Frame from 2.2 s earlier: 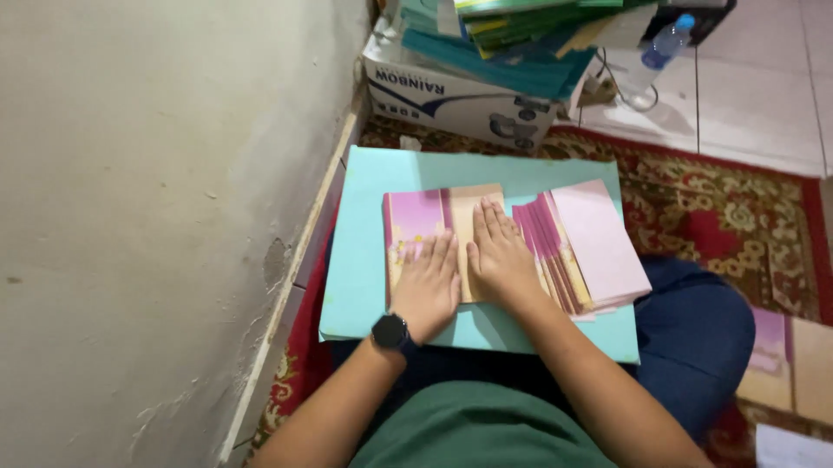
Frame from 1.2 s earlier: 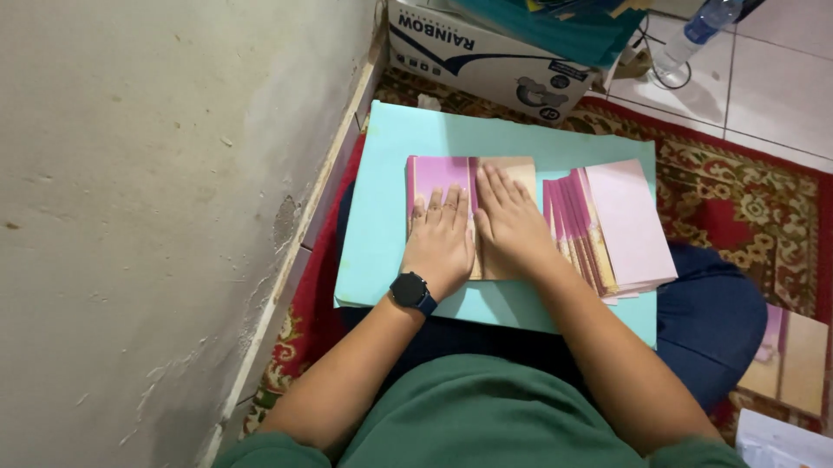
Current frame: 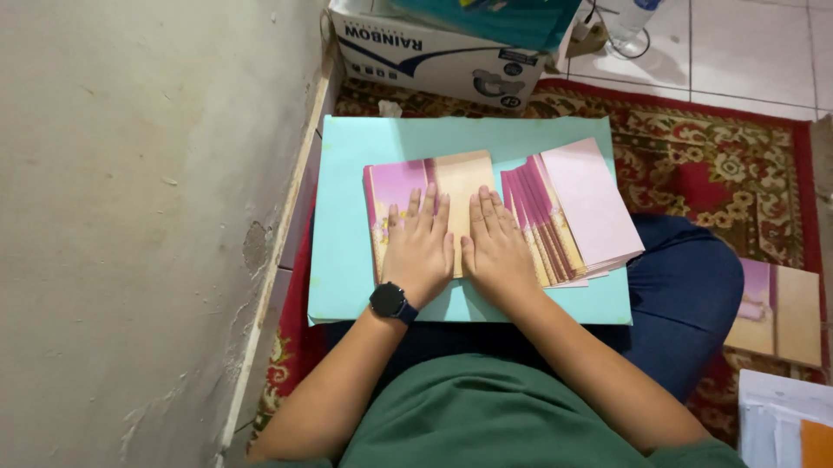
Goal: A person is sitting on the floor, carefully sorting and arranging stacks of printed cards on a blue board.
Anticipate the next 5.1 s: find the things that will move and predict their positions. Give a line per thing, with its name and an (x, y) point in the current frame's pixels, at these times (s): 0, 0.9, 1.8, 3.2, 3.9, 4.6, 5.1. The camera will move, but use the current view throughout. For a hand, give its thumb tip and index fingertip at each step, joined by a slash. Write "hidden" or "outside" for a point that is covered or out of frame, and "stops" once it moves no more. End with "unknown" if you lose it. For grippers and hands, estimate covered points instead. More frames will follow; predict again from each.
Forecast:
pink and gold folded card: (588, 208) (581, 208) (434, 221) stops
left hand: (451, 233)/(448, 196) (447, 242)/(446, 205) (405, 232)/(387, 196) (429, 235)/(393, 199) (452, 224)/(444, 190) (453, 260)/(454, 220) (458, 222)/(450, 185)
right hand: (463, 239)/(473, 197) (601, 239)/(603, 213) (490, 242)/(501, 195) (447, 225)/(432, 189) (464, 240)/(457, 194) stops

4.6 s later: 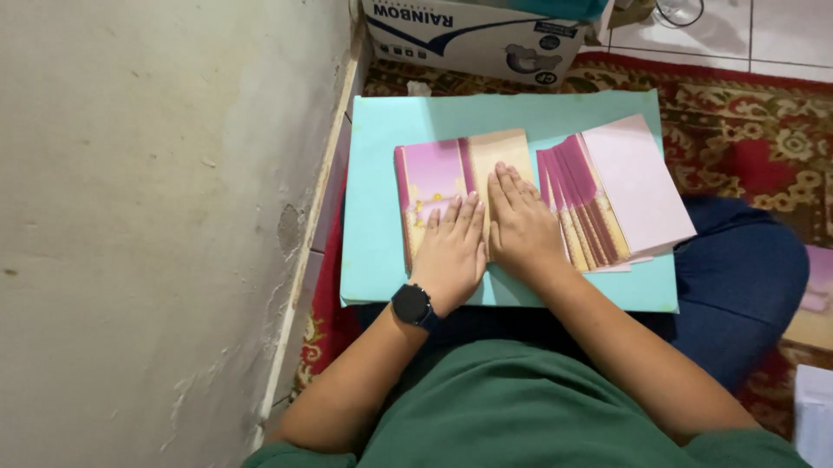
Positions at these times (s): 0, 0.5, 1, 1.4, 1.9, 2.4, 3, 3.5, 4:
pink and gold folded card: (634, 189) (634, 189) (634, 189) (627, 187) (645, 172) (493, 191) (470, 203) stops
left hand: (482, 245)/(483, 203) (488, 205)/(479, 166) (480, 237)/(479, 195) (482, 234)/(480, 193) (482, 233)/(474, 191) (399, 209)/(398, 179) (423, 216)/(411, 186) (425, 216)/(413, 186) (431, 218)/(420, 186)
right hand: (498, 222)/(491, 174) (496, 220)/(492, 175) (593, 205)/(615, 169) (595, 204)/(646, 168) (734, 168)/(727, 151) (546, 192)/(555, 158) (522, 205)/(534, 166) (520, 214)/(533, 167) (469, 229)/(451, 192)

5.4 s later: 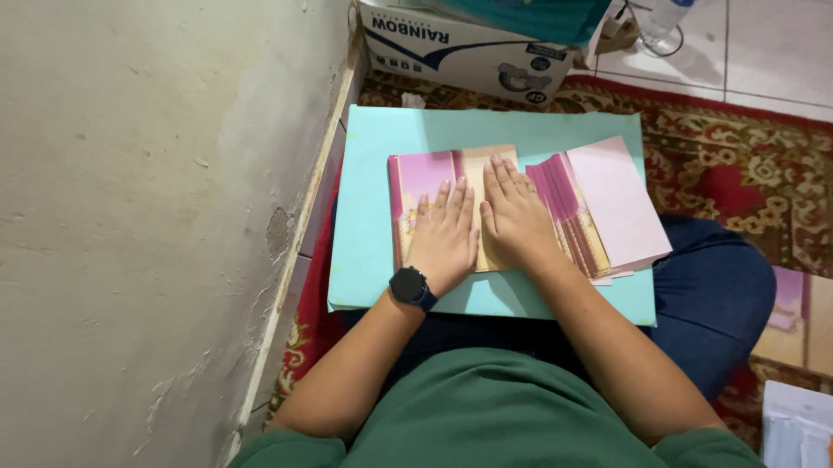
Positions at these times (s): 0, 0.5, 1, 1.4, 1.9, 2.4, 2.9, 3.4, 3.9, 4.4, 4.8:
left hand: (477, 231)/(471, 189) (477, 192)/(469, 152) (460, 218)/(452, 179) (459, 221)/(452, 179) (457, 223)/(451, 181) (460, 221)/(452, 180) (471, 196)/(462, 158) (464, 223)/(455, 186) stops
right hand: (482, 206)/(486, 166) (486, 204)/(488, 164) (477, 209)/(480, 169) (462, 215)/(458, 169) (462, 193)/(460, 151) (487, 208)/(497, 167) (490, 208)/(500, 167) (488, 209)/(499, 167) (486, 209)/(501, 168) (539, 199)/(557, 165) (556, 197)/(600, 165)

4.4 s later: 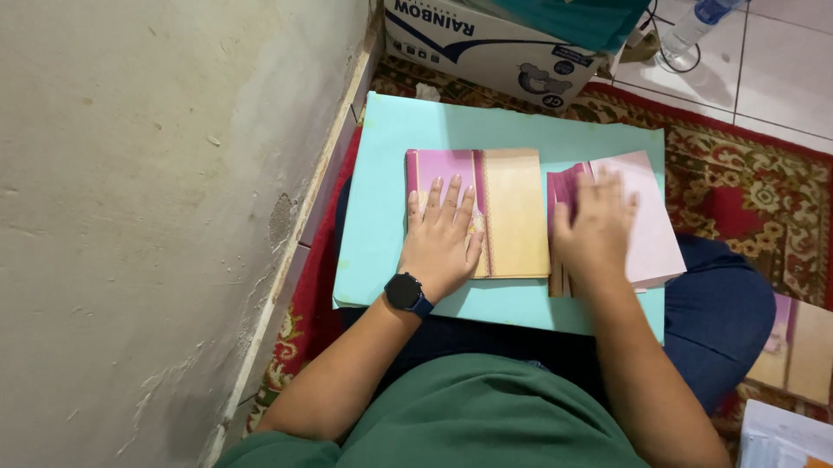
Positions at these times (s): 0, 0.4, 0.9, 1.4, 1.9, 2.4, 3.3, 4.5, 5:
pink and gold folded card: (634, 218) (635, 220) (630, 221) (627, 221) (624, 219) (624, 220) (595, 212) (514, 231) (515, 232)
right hand: (557, 208)/(579, 176) (574, 208)/(622, 180) (588, 207)/(630, 188) (575, 211)/(626, 181) (574, 213)/(630, 170) (588, 212)/(663, 181) (578, 208)/(642, 161) (491, 258)/(509, 200) (493, 253)/(513, 199)

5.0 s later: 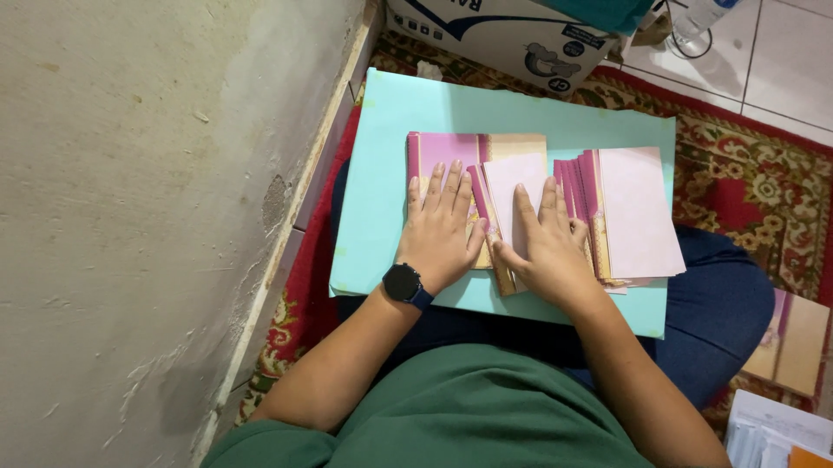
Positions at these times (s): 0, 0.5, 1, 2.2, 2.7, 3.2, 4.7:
pink and gold folded card: (519, 222) (521, 223) (528, 219) (485, 201) stops
left hand: (482, 221)/(469, 176) (482, 221)/(470, 175) (481, 218)/(468, 174) (455, 207)/(443, 177) (470, 209)/(438, 169) (460, 211)/(446, 172) (470, 189)/(443, 155)
right hand: (495, 244)/(517, 188) (503, 271)/(517, 194) (559, 244)/(563, 173) (505, 219)/(525, 174) (498, 226)/(509, 185) (479, 231)/(478, 182) (480, 268)/(489, 217)

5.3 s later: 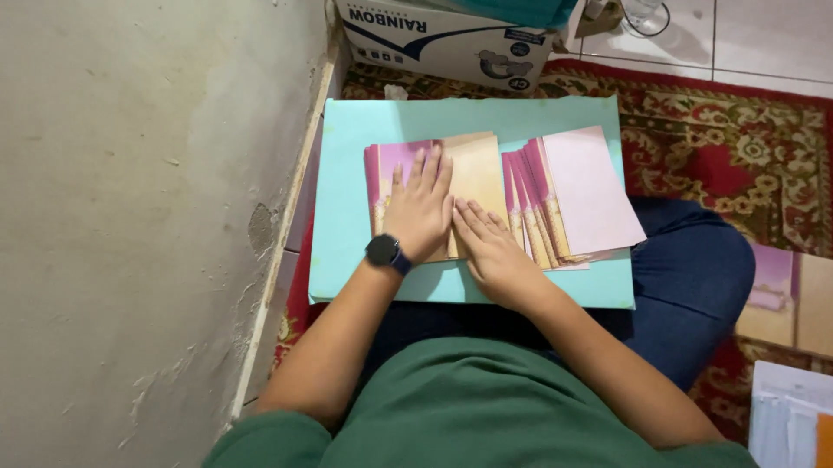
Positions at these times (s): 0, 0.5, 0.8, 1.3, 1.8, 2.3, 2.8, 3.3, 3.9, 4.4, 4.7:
pink and gold folded card: (588, 192) (588, 192) (588, 187) (594, 181) (430, 190) (430, 197) (442, 195) stops
left hand: (451, 197)/(451, 158) (449, 206)/(445, 165) (451, 209)/(449, 168) (441, 208)/(435, 176) (403, 203)/(394, 167) (427, 223)/(424, 192) (455, 168)/(447, 131) (456, 242)/(453, 200) (428, 172)/(416, 137) (439, 191)/(435, 155) (454, 223)/(453, 185)
right hand: (474, 259)/(453, 212) (492, 241)/(475, 216) (551, 216)/(604, 178) (643, 181)/(645, 177) (494, 195)/(502, 153) (481, 205)/(478, 173) (466, 220)/(467, 188) (469, 222)/(468, 187) (439, 188)/(429, 147) (461, 210)/(464, 170) (463, 210)/(465, 168)

